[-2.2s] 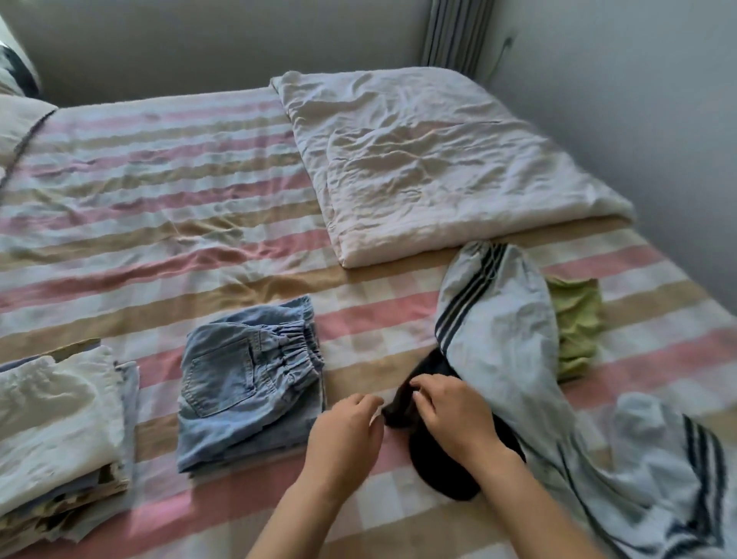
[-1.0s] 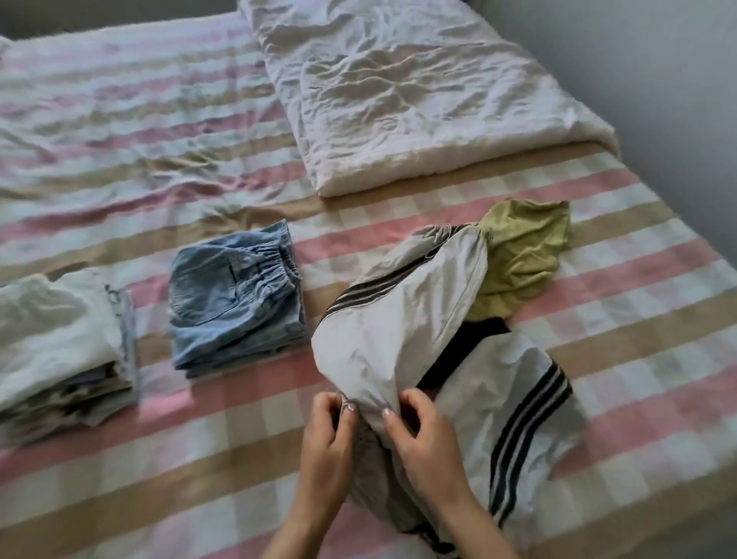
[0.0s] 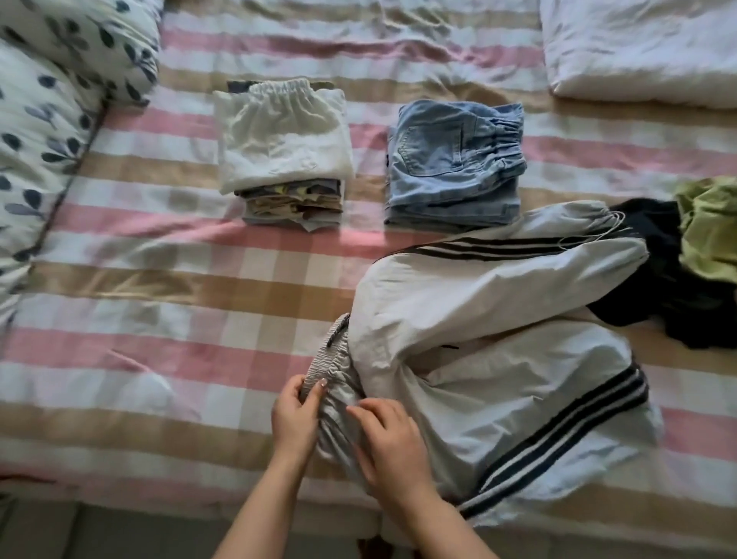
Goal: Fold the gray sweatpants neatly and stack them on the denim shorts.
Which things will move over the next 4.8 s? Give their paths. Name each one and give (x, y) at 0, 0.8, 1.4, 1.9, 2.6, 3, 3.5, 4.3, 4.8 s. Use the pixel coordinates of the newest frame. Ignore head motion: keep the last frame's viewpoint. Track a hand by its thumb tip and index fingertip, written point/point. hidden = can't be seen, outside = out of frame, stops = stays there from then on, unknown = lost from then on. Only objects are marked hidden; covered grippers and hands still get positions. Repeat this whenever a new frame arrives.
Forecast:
gray sweatpants with black stripes: (478, 357) (367, 363) (302, 363) (290, 350) (275, 314) (266, 315) (249, 317) (336, 329) (375, 341)
left hand: (321, 383)/(322, 390) (268, 361)/(267, 353) (192, 378)/(198, 374) (223, 309)/(215, 308) (168, 257)/(165, 250) (197, 269)/(190, 260) (196, 298)/(201, 291) (455, 392)/(458, 382) (518, 428)/(522, 421)
right hand: (348, 450)/(347, 418) (288, 310)/(272, 320) (217, 338)/(211, 337) (243, 312)/(251, 307) (253, 222)/(252, 213) (206, 257)/(182, 244) (226, 256)/(252, 254) (502, 371)/(503, 352) (578, 403)/(578, 404)

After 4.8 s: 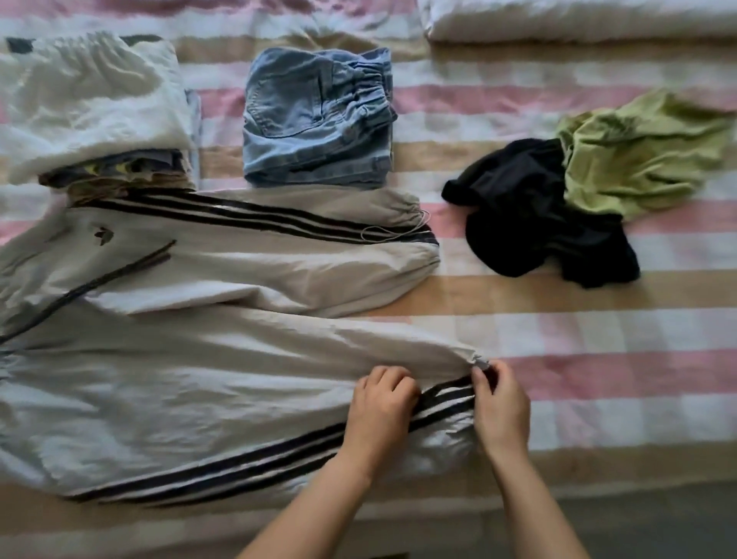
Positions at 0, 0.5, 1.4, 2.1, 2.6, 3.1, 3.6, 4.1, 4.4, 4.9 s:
gray sweatpants with black stripes: (219, 340) (250, 350) (331, 287) (346, 286) (323, 307) (321, 396) (307, 414) (303, 420) (289, 422) (298, 423)
left hand: (414, 408)/(415, 400) (450, 439)/(458, 403) (432, 187)/(423, 189) (391, 195)/(405, 172) (352, 218)/(341, 199) (359, 321)/(348, 324) (367, 460)/(363, 459) (375, 455)/(373, 461) (355, 396)/(360, 370) (194, 339)/(204, 329)
right hand: (476, 367)/(478, 368) (523, 376)/(541, 355) (467, 242)/(469, 250) (468, 202)/(478, 173) (498, 198)/(486, 192) (553, 329)/(549, 308) (556, 449)/(536, 424) (574, 452)/(541, 433) (519, 372)/(517, 348) (296, 326)/(291, 319)

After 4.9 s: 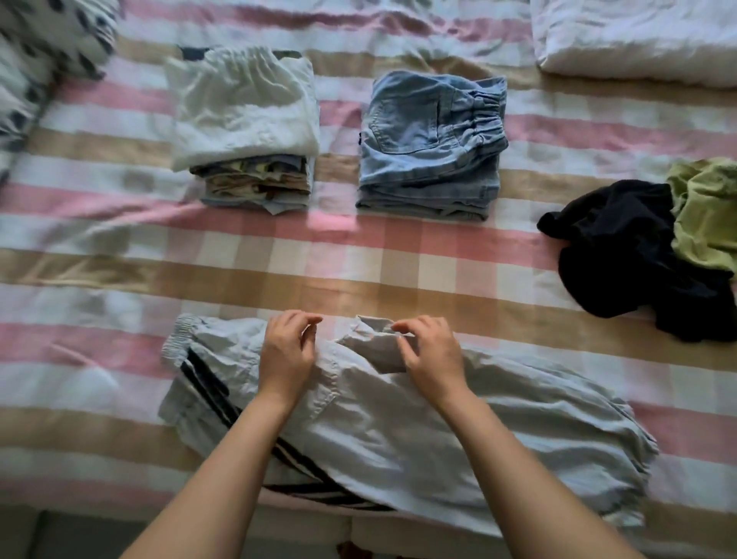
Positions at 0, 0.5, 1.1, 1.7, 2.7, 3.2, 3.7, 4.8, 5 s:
gray sweatpants with black stripes: (391, 421) (379, 412) (370, 420) (382, 426) (336, 410) (352, 397) (343, 387) (322, 353) (327, 355)
left hand: (309, 327)/(317, 319) (313, 332)/(308, 331) (192, 346)/(182, 353) (178, 432)/(171, 425) (164, 334)/(151, 323) (259, 322)/(264, 306) (205, 315)/(185, 295) (425, 367)/(422, 351) (490, 386)/(482, 373)
right hand: (398, 331)/(391, 324) (367, 303)/(372, 307) (226, 413)/(238, 381) (227, 474)/(235, 455) (243, 303)/(243, 301) (330, 303)/(346, 305) (331, 290)/(348, 276) (475, 352)/(478, 343) (532, 379)/(538, 360)

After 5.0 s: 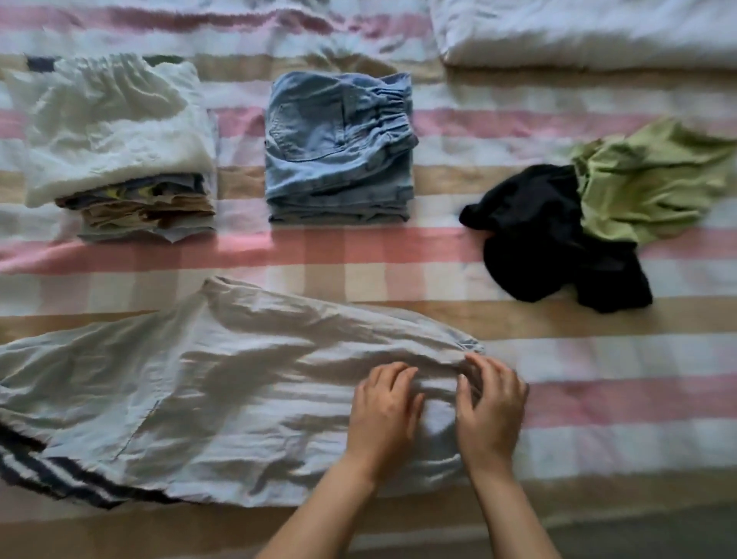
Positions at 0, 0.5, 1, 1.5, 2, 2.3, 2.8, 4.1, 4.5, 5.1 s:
gray sweatpants with black stripes: (242, 398) (295, 391) (312, 383) (320, 390) (317, 388) (313, 382) (332, 383) (396, 390) (400, 388) (391, 397)
left hand: (420, 396)/(414, 381) (489, 332)/(482, 323) (488, 319)/(485, 305) (297, 382)/(299, 348) (299, 409)/(289, 372) (250, 410)/(246, 383) (87, 408)/(47, 386) (287, 372)/(291, 331) (340, 391)/(321, 337) (518, 391)/(506, 380)
right hand: (463, 378)/(467, 357) (505, 373)/(513, 372) (516, 352)/(517, 360) (380, 390)/(379, 357) (315, 426)/(327, 383) (278, 426)/(298, 399) (152, 430)/(165, 405) (338, 384)/(371, 347) (352, 390)/(377, 353) (543, 397)/(560, 371)

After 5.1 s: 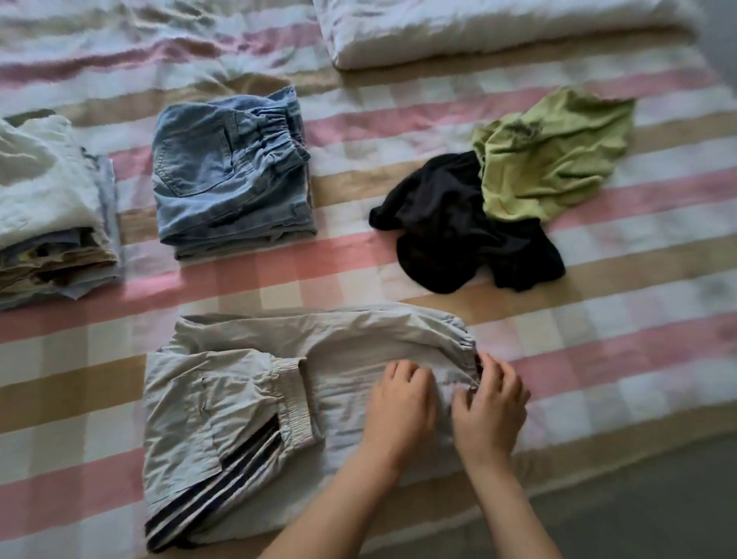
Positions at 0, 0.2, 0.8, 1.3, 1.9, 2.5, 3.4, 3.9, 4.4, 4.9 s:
gray sweatpants with black stripes: (317, 415) (315, 416) (239, 429) (224, 426) (225, 421) (236, 423) (197, 114) (228, 141) stops
left hand: (432, 388)/(427, 377) (445, 378)/(434, 356) (349, 369)/(343, 367) (158, 424)/(139, 399) (185, 427)/(168, 369) (178, 430)/(159, 428) (157, 123)/(104, 92) (218, 140)/(209, 111) (361, 152)/(370, 152) (481, 200)/(489, 182)
right hand: (464, 387)/(479, 359) (471, 372)/(475, 363) (331, 406)/(318, 373) (164, 503)/(167, 455) (241, 434)/(256, 375) (281, 408)/(308, 396) (244, 93)/(273, 90) (263, 121)/(261, 84) (383, 167)/(380, 155) (508, 213)/(501, 194)

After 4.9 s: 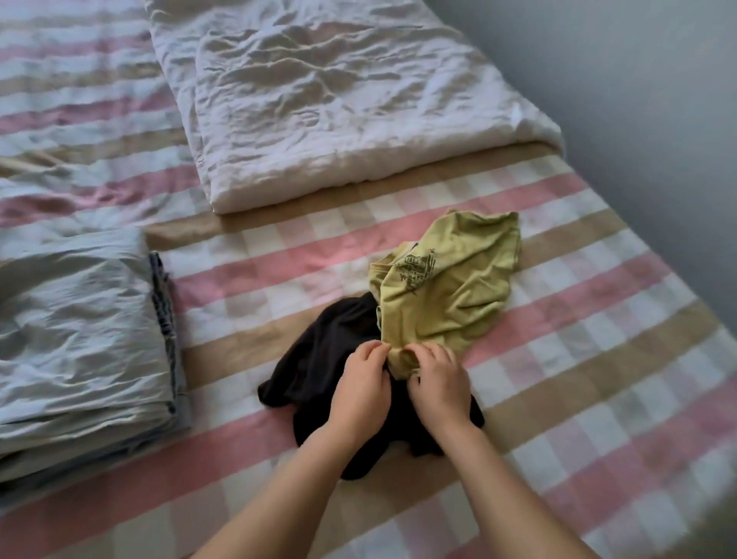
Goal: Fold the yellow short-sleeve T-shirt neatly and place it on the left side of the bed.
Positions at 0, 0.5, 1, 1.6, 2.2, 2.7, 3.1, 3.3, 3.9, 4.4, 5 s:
yellow short-sleeve T-shirt: (443, 286) (447, 281) (428, 305) outside outside outside outside outside outside outside outside
left hand: (381, 365)/(389, 337) (380, 388)/(402, 352) (370, 393)/(380, 376) outside outside outside outside outside outside outside outside
right hand: (415, 367)/(406, 342) (398, 382)/(404, 359) (385, 382)/(375, 385) outside outside unknown

